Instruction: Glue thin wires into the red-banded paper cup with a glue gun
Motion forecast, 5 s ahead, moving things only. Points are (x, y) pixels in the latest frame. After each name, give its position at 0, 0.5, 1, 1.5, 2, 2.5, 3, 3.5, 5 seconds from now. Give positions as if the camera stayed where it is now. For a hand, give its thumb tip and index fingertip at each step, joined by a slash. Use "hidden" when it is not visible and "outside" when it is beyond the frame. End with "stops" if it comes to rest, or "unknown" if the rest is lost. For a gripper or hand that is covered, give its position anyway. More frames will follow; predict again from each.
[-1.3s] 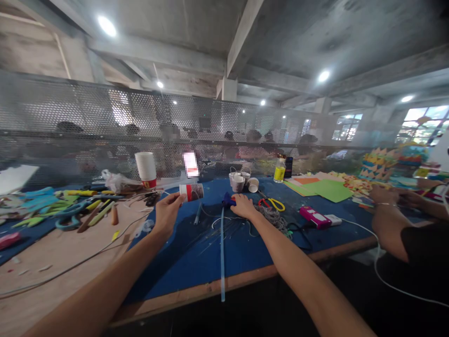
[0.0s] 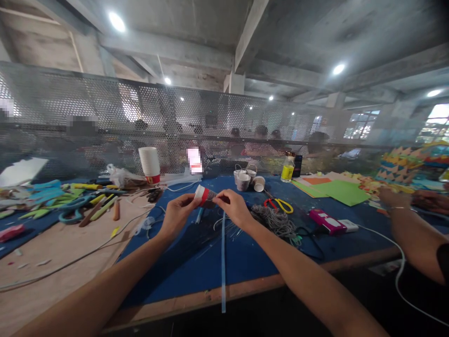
red-banded paper cup wrapped in grey cord: (206, 197) (210, 200) (210, 201) (210, 201) (210, 202) (210, 203) (210, 203) (211, 204) (206, 199)
left hand: (202, 199)/(203, 197) (207, 203)/(207, 204) (208, 203)/(208, 203) (207, 204)/(208, 206) (208, 205)/(208, 207) (208, 205)/(208, 210) (208, 207)/(208, 211) (208, 209)/(208, 213) (199, 199)/(202, 200)
right hand: (214, 199)/(216, 201) (217, 195)/(217, 196) (218, 195)/(219, 196) (219, 194)/(220, 197) (219, 194)/(220, 197) (218, 195)/(220, 198) (219, 196)/(221, 199) (218, 198)/(221, 201) (211, 212)/(214, 192)

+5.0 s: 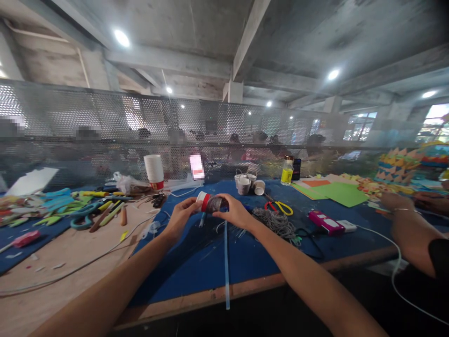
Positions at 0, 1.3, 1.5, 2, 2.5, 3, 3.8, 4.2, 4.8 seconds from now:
red-banded paper cup wrapped in grey cord: (209, 203) (198, 195) stops
blue glue gun with long glue stick: (226, 206) (226, 206) (226, 206) (226, 206) (234, 192) (223, 197) stops
left hand: (203, 202)/(205, 204) (193, 198)/(194, 196) stops
right hand: (214, 215)/(216, 196) (232, 199)/(231, 198) (234, 206)/(236, 202) (238, 204)/(238, 200) (230, 195)/(232, 191) (217, 204)/(218, 204) stops

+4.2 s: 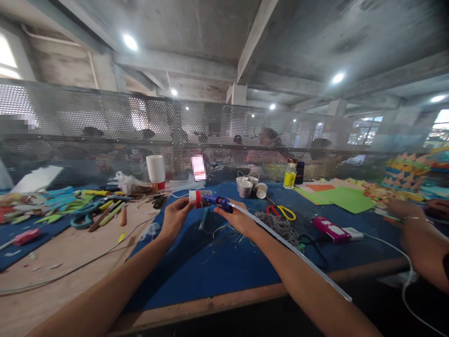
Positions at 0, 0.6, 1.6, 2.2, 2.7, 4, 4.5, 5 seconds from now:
blue glue gun with long glue stick: (220, 202) (221, 203) (222, 203) (221, 204) (220, 204) (222, 204) (223, 203) (228, 196)
right hand: (217, 209)/(219, 209) (216, 209)/(219, 208) (217, 209)/(219, 207) (217, 211)/(219, 209) (216, 211)/(219, 211) (218, 209)/(219, 208) (218, 208)/(221, 207) (223, 202)/(227, 202)

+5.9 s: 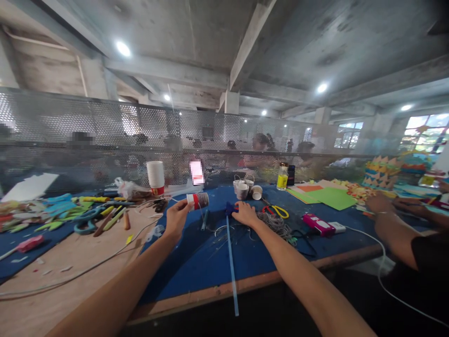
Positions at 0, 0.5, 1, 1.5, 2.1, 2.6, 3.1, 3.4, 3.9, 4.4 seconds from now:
red-banded paper cup wrapped in grey cord: (198, 200) (198, 200) (199, 201) (200, 200) (208, 204) (210, 206) stops
left hand: (194, 202)/(195, 201) (195, 203)/(196, 202) (195, 203)/(196, 201) (197, 202)/(198, 201) (205, 206)/(205, 205) (207, 208)/(208, 206) (208, 209)/(210, 208) stops

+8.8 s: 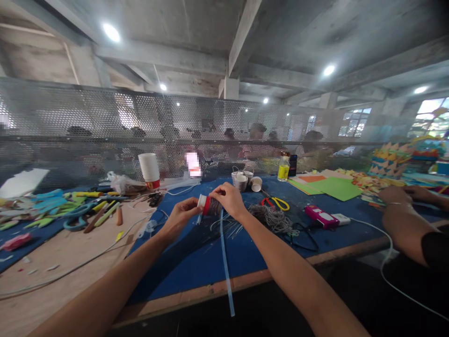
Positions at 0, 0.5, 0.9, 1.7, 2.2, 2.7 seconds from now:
left hand: (204, 207)/(205, 207) (204, 208)/(206, 208) (205, 209)/(206, 209) (202, 205)/(203, 204) (198, 200)/(198, 199) (199, 202)/(198, 202)
right hand: (210, 194)/(213, 195) (211, 194)/(213, 195) (211, 195)/(213, 196) (219, 182)/(215, 189) (208, 195)/(210, 188) (215, 192)/(209, 189)

